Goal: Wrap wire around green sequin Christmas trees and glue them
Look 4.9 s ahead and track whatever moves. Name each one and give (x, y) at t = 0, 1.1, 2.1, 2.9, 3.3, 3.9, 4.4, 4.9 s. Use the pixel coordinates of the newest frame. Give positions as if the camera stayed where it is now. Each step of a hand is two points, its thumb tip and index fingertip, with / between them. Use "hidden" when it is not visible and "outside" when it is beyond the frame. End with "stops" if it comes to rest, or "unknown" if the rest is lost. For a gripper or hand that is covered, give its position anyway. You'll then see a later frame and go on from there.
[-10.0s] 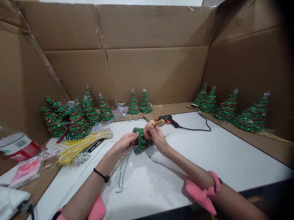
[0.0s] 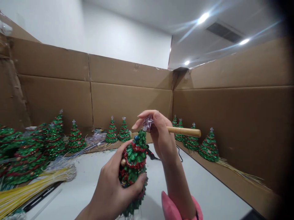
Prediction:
green sequin Christmas tree: (135, 165) (130, 159) (132, 176) (98, 144) (113, 172) (118, 186) (123, 196) (125, 201)
black and orange hot glue gun: (150, 153) (150, 153) (150, 153) (150, 153) (150, 153) (150, 153) (144, 149) (147, 146)
wooden-handled tool: (181, 131) (188, 143) (185, 132) (118, 180) (128, 175) (135, 171) (143, 153) (147, 149)
silver star topper: (147, 123) (146, 129) (144, 119) (75, 96) (104, 139) (111, 152) (115, 161) (127, 163)
left hand: (141, 170)/(133, 141) (135, 166)/(127, 138) (140, 174)/(131, 140) (96, 130)/(96, 125) (115, 171)/(106, 150) (122, 186)/(115, 164) (130, 197)/(121, 169) (129, 168)/(133, 160)
right hand: (155, 111)/(138, 117) (148, 121)/(140, 127) (152, 116)/(138, 106) (93, 204)/(93, 179) (119, 174)/(120, 174) (132, 176)/(126, 163) (142, 153)/(148, 150) (148, 150)/(150, 146)

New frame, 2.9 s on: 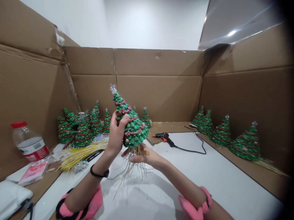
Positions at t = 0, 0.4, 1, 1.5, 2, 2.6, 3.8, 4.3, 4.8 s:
green sequin Christmas tree: (130, 123) (139, 147) (143, 158) (147, 166) (150, 165) stops
black and orange hot glue gun: (164, 137) (164, 137) (164, 137) (165, 136) (169, 134) (161, 127) (162, 129) (154, 132) (154, 132)
wooden-handled tool: (144, 153) (150, 153) (155, 153) (163, 140) (167, 137) (169, 134) (169, 134) (166, 147) (168, 145)
silver star topper: (113, 89) (131, 123) (136, 134) (140, 141) (150, 142) (150, 141) (147, 142) (151, 154) (151, 154)
left hand: (127, 114)/(127, 111) (141, 147)/(133, 132) (145, 159)/(139, 143) (152, 168)/(144, 148) (152, 146)/(155, 141) (150, 143)/(150, 145) (147, 140)/(152, 141) (153, 156)/(160, 160) (153, 155)/(158, 156)
right hand: (128, 162)/(126, 149) (142, 152)/(143, 153) (152, 156)/(147, 146) (162, 140)/(168, 138) (168, 138)/(170, 135) (163, 132)/(164, 132) (163, 132)/(163, 131) (156, 140)/(156, 132) (158, 138)/(158, 131)

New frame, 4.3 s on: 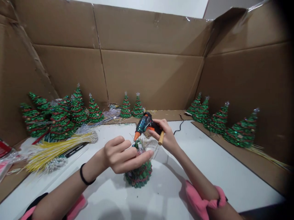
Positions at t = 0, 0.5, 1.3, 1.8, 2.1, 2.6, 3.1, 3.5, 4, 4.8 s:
black and orange hot glue gun: (146, 123) (147, 122) (149, 122) (149, 121) (149, 121) (150, 120) (150, 121) (151, 120) (152, 120) (154, 119)
wooden-handled tool: (161, 138) (163, 137) (164, 136) (165, 135) (165, 135) (166, 134) (166, 134) (167, 134) stops
left hand: (144, 153)/(154, 158) (145, 151)/(151, 152) (145, 150)/(150, 156) (146, 151)/(152, 153) stops
right hand: (149, 131)/(150, 121) (152, 128)/(152, 120) (154, 126)/(154, 118) (154, 126)/(154, 118) (155, 126)/(154, 117) (156, 125)/(155, 117) (156, 125)/(155, 117) (157, 125)/(156, 116) (158, 125)/(157, 116) (160, 123)/(160, 113)

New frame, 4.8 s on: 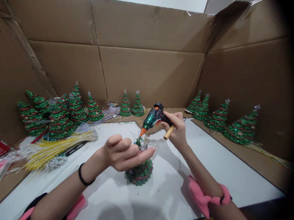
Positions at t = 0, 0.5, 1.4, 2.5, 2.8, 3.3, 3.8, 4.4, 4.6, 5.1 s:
green sequin Christmas tree: (139, 168) (139, 168) (137, 167) (138, 165) (137, 166) (130, 172) (127, 175) (126, 170) (126, 170) (127, 173)
black and orange hot glue gun: (155, 116) (154, 118) (159, 126) stops
wooden-handled tool: (169, 133) (166, 132) (150, 158) (156, 146) (156, 146) (158, 131) (158, 139) (157, 141) (157, 142) (154, 143)
silver star topper: (144, 146) (142, 141) (142, 133) (141, 134) (141, 135) (143, 134) hidden hidden hidden hidden
left hand: (145, 149)/(151, 151) (145, 144)/(147, 135) (142, 131)/(141, 133) (144, 131)/(141, 136) (145, 133)/(142, 137) (139, 125)/(145, 118) (138, 127)/(148, 124) (138, 128)/(142, 120) (137, 128)/(142, 118) (137, 127)/(142, 117)
right hand: (160, 121)/(160, 111) (158, 123)/(158, 114) (133, 163)/(130, 141) (144, 148)/(131, 146) (147, 144)/(132, 141) (145, 123)/(143, 120) (146, 127)/(138, 128) (144, 127)/(135, 127) stops

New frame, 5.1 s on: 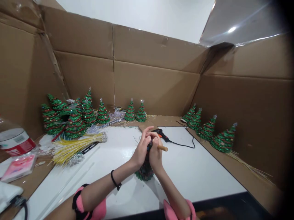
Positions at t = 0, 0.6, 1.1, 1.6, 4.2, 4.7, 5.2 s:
green sequin Christmas tree: (146, 167) (147, 161) (146, 164) (147, 161) hidden hidden (150, 154)
wooden-handled tool: (162, 148) (164, 148) (161, 147) (162, 142) hidden hidden (174, 147)
right hand: (155, 137)/(147, 137) (155, 136)/(147, 136) (155, 136)/(147, 136) (156, 131)/(157, 128) unknown

